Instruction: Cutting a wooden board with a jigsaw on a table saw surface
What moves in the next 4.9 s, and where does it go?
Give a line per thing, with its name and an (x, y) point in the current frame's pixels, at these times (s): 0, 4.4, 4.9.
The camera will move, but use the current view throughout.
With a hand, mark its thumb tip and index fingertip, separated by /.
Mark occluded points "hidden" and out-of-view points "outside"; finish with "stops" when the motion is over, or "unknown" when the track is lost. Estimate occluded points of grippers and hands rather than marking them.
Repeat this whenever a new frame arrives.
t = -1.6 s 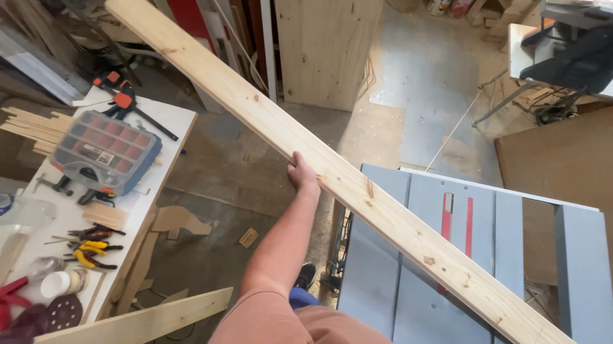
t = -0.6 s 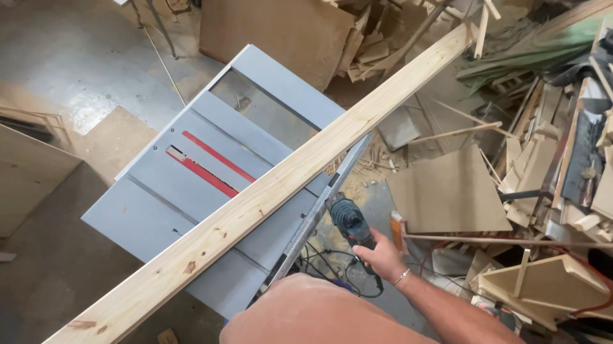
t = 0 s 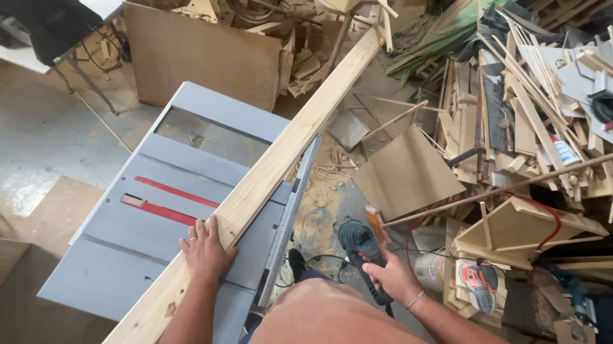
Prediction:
long pine board: (247, 199) (153, 284) (213, 237)
dark teal jigsaw: (364, 256) hidden (339, 210)
left hand: (238, 248)/(211, 217) outside outside

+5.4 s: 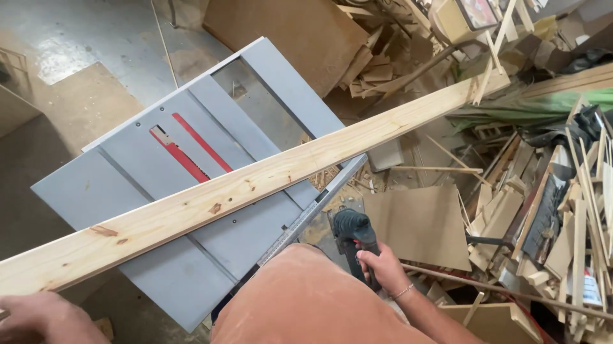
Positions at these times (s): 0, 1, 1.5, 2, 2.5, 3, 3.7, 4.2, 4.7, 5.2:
long pine board: (249, 184) (270, 174) (284, 166) (281, 163) (279, 167) (272, 171) (273, 173) (272, 175) stops
dark teal jigsaw: (356, 241) (341, 192) (341, 198) (340, 194) (344, 201) (342, 194) (342, 193) (340, 188) (339, 184) (338, 181)
left hand: (51, 303)/(31, 310) (313, 172)/(289, 146) (309, 175)/(290, 146) (310, 169)/(291, 145) (310, 171)/(290, 145) (309, 173)/(288, 145) (309, 172)/(289, 146) (309, 171)/(289, 147) stops
right hand: (359, 253)/(357, 249) (348, 210)/(351, 211) (348, 217)/(351, 219) (348, 214)/(350, 217) (349, 217)/(352, 220) (348, 209)/(350, 215) (348, 206)/(351, 211) (345, 200)/(349, 207) (346, 197)/(350, 203) (344, 193)/(348, 198)

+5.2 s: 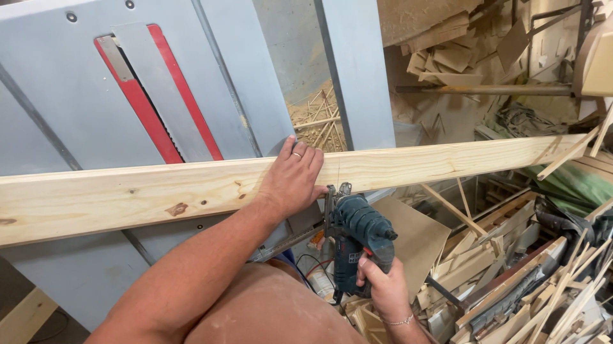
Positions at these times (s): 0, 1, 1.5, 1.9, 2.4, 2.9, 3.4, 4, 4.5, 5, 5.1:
dark teal jigsaw: (359, 235) (361, 226) (362, 222) (365, 219) (365, 216) (364, 210) (363, 205) (365, 204) stops
right hand: (361, 259)/(361, 265) (364, 249)/(367, 259) (366, 242)/(369, 254) (368, 238)/(370, 249) (370, 233)/(372, 245) (371, 227)/(372, 242) (372, 221)/(373, 236) (370, 216)/(371, 233) (371, 214)/(373, 230) stops

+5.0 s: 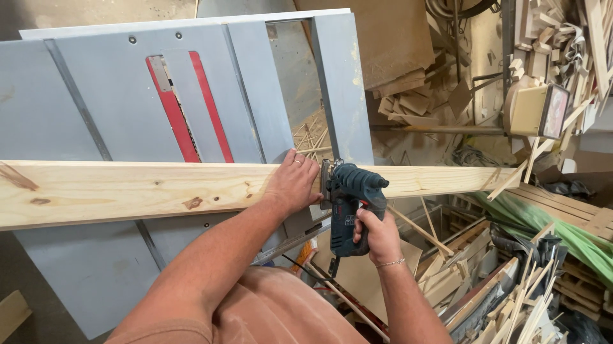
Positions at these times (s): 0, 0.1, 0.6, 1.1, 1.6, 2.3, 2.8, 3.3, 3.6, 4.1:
long pine board: (263, 185) (264, 185) (260, 182) (250, 173) (242, 171) (252, 162) (107, 171) stops
dark teal jigsaw: (353, 202) (353, 201) (352, 203) (350, 206) (352, 207) (367, 213) (373, 205) (362, 197) (360, 196) (320, 204)
shorter pine board piece: hidden hidden hidden hidden hidden hidden hidden hidden (498, 209) (442, 196)
left hand: (322, 201)/(312, 166) (321, 200)/(312, 167) (322, 198)/(312, 169) (311, 216)/(313, 166) (307, 220)/(310, 170) (335, 195)/(330, 189) (390, 203)/(377, 161) (383, 210)/(351, 170) (376, 206)/(351, 168) (312, 187)/(303, 168)
right hand: (357, 210)/(359, 223) (357, 210)/(358, 223) (357, 206)/(358, 215) (355, 206)/(356, 220) (353, 207)/(353, 214) (361, 212)/(358, 209) (371, 217)/(360, 212) (349, 217)/(353, 200) (344, 222)/(347, 199) (370, 170)/(375, 159)

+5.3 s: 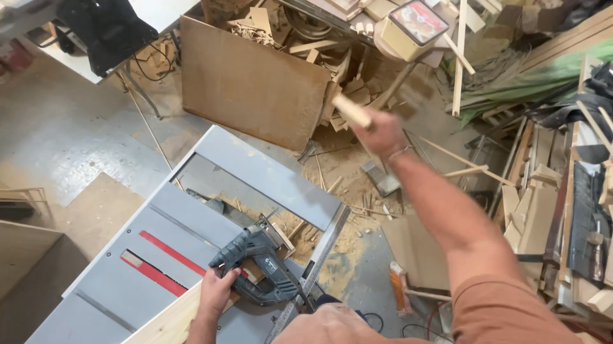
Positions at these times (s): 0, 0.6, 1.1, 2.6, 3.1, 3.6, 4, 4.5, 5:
long pine board: (172, 323) (172, 323) (172, 323) outside outside outside outside hidden (198, 205)
dark teal jigsaw: (259, 268) (259, 266) (255, 266) (252, 257) (259, 253) (291, 252) (374, 267) (398, 268) (411, 308)
shorter pine board piece: (356, 119) (284, 80) (220, 110) (208, 128) stops
left hand: (238, 269)/(234, 260) (240, 269)/(236, 259) (237, 269)/(232, 261) outside outside outside outside unknown
right hand: (354, 126)/(356, 112) (284, 48)/(292, 43) (222, 105)/(220, 87) (229, 296)/(247, 266) (235, 286)/(254, 265) (277, 261)/(287, 258) (369, 256)/(368, 259) (393, 269)/(388, 284) (409, 298)/(404, 296)

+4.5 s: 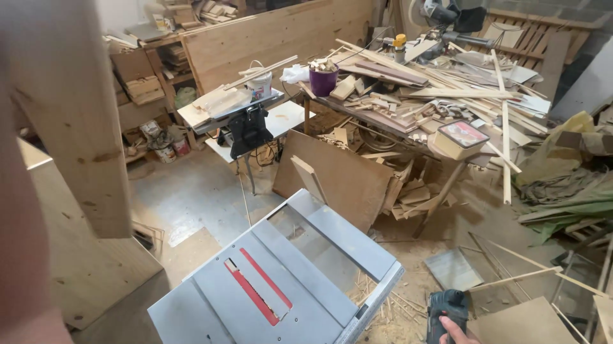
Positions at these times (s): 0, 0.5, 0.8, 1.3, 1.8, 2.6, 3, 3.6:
long pine board: (72, 105) (292, 216) (260, 275) (247, 298) (253, 292) (276, 277) (271, 273) (275, 269)
dark teal jigsaw: (447, 315) outside outside outside (412, 339) (377, 304) (375, 300) (377, 297)
left hand: (122, 20)/(85, 34) (312, 209)/(283, 211) (297, 268)/(277, 269) (284, 284)/(268, 289) (278, 287)/(268, 281) (348, 291)/(332, 264) (346, 285)/(330, 260) (344, 282)/(327, 255)
right hand: (442, 315)/(438, 332) (457, 339)/(453, 342) outside (397, 339)/outside outside (381, 315)/(382, 315) (380, 308)/(380, 309) (379, 304)/(382, 309)

